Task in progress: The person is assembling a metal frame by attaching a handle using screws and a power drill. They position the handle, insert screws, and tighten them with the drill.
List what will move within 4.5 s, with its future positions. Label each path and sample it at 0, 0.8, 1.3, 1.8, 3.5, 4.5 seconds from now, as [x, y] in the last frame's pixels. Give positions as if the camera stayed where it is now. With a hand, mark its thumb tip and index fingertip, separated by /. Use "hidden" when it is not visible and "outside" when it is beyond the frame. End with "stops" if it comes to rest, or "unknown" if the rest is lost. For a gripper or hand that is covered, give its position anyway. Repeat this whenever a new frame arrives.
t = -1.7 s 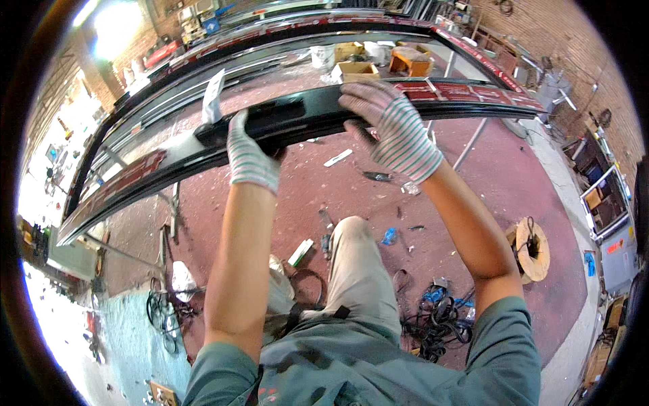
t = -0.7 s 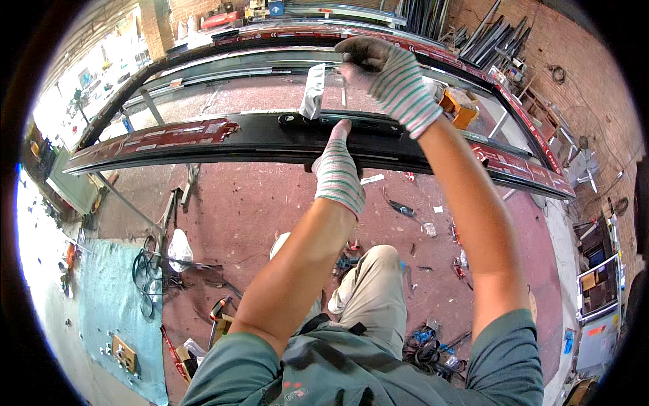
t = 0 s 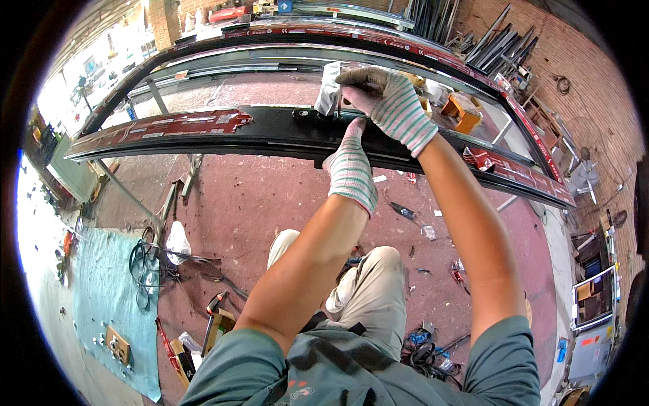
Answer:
left hand: [355, 125]/[354, 137] [356, 122]/[349, 142] [355, 121]/[346, 146] [362, 120]/[343, 144] [362, 127]/[352, 116] [360, 120]/[348, 127]
right hand: [346, 92]/[339, 82] [362, 111]/[344, 104] [354, 117]/[347, 114] [342, 115]/[338, 105] [368, 293]/[369, 290] [346, 258]/[347, 257]

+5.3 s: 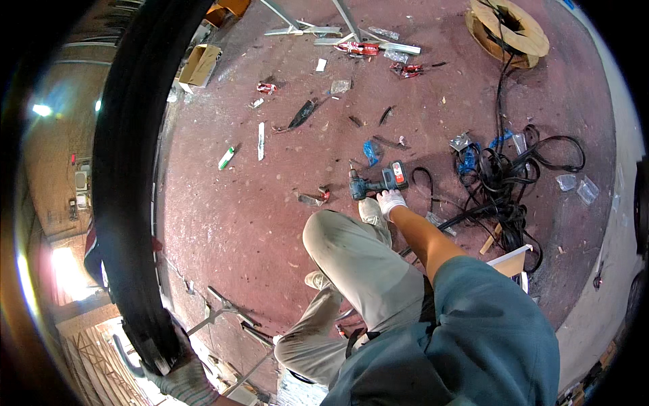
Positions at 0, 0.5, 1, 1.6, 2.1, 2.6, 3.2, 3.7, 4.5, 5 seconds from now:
cordless power drill: [375, 184] [378, 184] [383, 187] hidden [79, 356] [77, 356] [80, 357] [79, 352] hidden hidden
left hand: [144, 356]/[143, 334] [163, 360]/[164, 338] [147, 369]/[151, 348] [143, 332]/[157, 315] [139, 341]/[175, 322] [140, 330]/[167, 314] [140, 327]/[172, 312] [141, 328]/[164, 313] [185, 295]/[175, 291] [185, 283]/[174, 277]
right hand: [384, 209]/[379, 197] [369, 187]/[367, 177] [392, 196]/[388, 184] [61, 234]/[48, 177] [104, 375]/[89, 352] [102, 373]/[89, 357] [101, 371]/[94, 356] [100, 369]/[92, 349] unknown

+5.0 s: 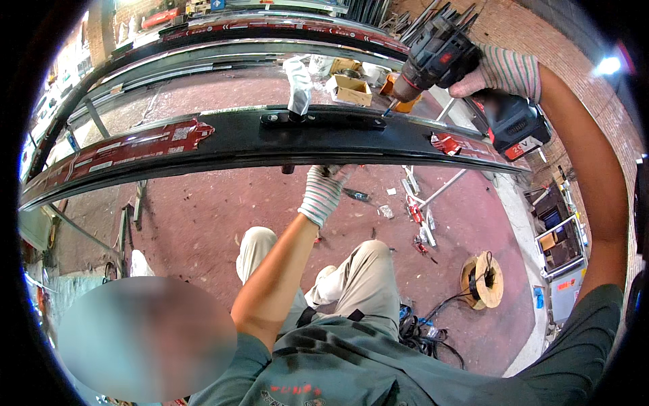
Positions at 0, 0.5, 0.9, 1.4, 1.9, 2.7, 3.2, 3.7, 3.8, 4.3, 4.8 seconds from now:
cordless power drill: [464, 76] [458, 78] [450, 67] [449, 70] [449, 67] [501, 78] [523, 227] [501, 260] [501, 258] [511, 218] [473, 99]
left hand: [347, 167]/[342, 154] [352, 163]/[348, 150] [353, 168]/[348, 153] [357, 169]/[353, 161] [356, 170]/[354, 164] [376, 206]/[382, 194] [355, 121]/[371, 118] [354, 120]/[368, 119] [356, 120]/[372, 117] [355, 206]/[348, 192] [347, 126]/[347, 134]
right hand: [450, 93]/[461, 90] [444, 94]/[458, 96] [438, 92]/[452, 83] [441, 90]/[453, 90] [441, 90]/[451, 83] [486, 94]/[500, 94] [511, 238]/[510, 223] [493, 265]/[491, 255] [493, 262]/[491, 253] [500, 230]/[497, 230] [464, 123]/[466, 111]

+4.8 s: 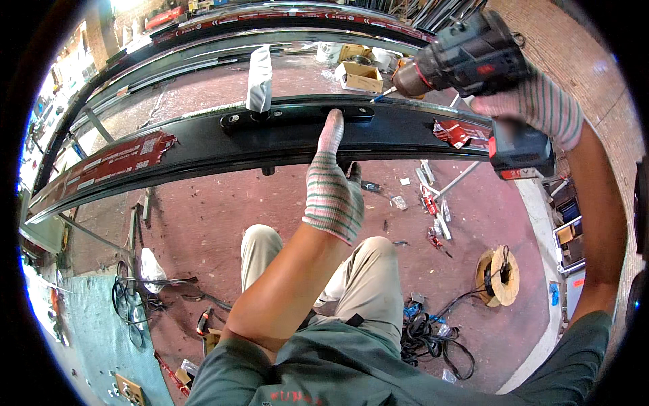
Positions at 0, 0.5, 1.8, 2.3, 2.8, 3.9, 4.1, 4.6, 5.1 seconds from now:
cordless power drill: [485, 77] [463, 59] [450, 43] [449, 45] [446, 42] [440, 46] [448, 45] [455, 38] [555, 96]
left hand: [330, 118]/[335, 127] [342, 124]/[337, 129] [347, 126]/[342, 130] [351, 128]/[346, 132] [350, 127]/[345, 132] [341, 137]/[340, 142] [356, 153]/[354, 154] [373, 150]/[375, 134] [351, 105]/[365, 107]
right hand: [474, 108]/[477, 93] [452, 87]/[450, 74] [439, 67]/[442, 68] [445, 72]/[441, 68] [425, 61]/[427, 59] [429, 70]/[452, 67] [436, 70]/[454, 66] [448, 61]/[456, 58] [546, 114]/[552, 114]

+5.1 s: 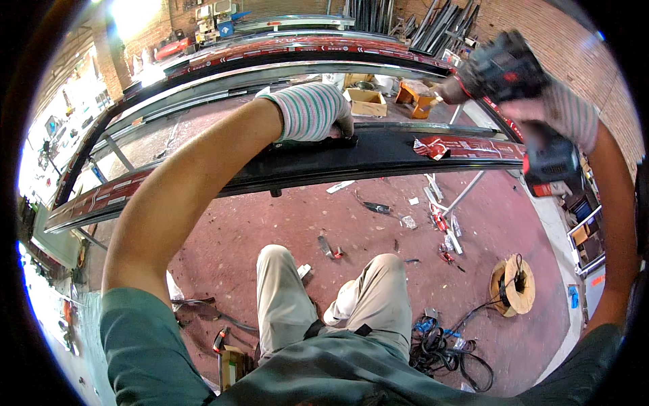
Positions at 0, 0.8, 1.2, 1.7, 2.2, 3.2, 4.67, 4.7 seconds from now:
cordless power drill: [515, 93] [547, 213] [537, 235] [528, 245] [525, 215] [434, 98] [398, 71] [396, 70]
left hand: [340, 134]/[353, 134] [341, 137]/[345, 135] [338, 147]/[347, 129] [339, 146]/[349, 132] [339, 144]/[348, 127] [353, 121]/[364, 116] [346, 110]/[356, 103] [346, 109]/[356, 102]
right hand: [506, 112]/[517, 111] [537, 243]/[537, 221] [530, 264]/[533, 231] [522, 273]/[525, 240] [515, 247]/[515, 218] [418, 119]/[446, 126] [385, 87]/[407, 93] [386, 88]/[407, 94]

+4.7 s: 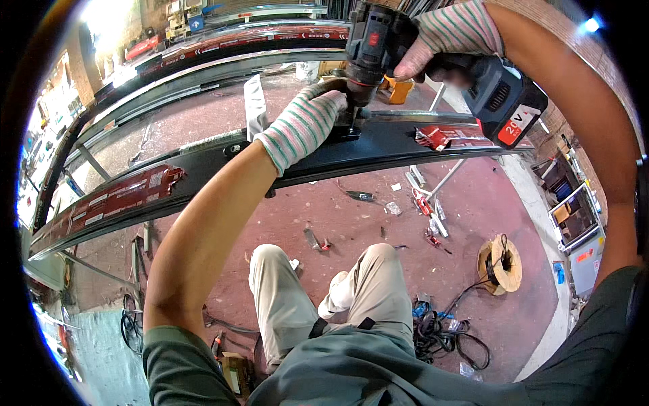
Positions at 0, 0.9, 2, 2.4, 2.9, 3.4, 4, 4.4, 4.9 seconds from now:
cordless power drill: [411, 59] [417, 54] [422, 62] [421, 64] [428, 62] [423, 63] [428, 66] [417, 61] [419, 63]
left hand: [343, 98]/[352, 91] [339, 188]/[341, 177] [343, 185]/[349, 159] [346, 188]/[350, 163] [328, 150]/[332, 94] [339, 147]/[345, 95] [350, 141]/[355, 105] [342, 121]/[341, 118] [335, 142]/[343, 105]
right hand: [399, 77]/[421, 84] [400, 78]/[420, 70] [404, 88]/[428, 82] [406, 87]/[425, 77] [406, 88]/[433, 80] [404, 87]/[427, 80] [411, 89]/[433, 84] [402, 84]/[430, 82] [400, 88]/[426, 80]

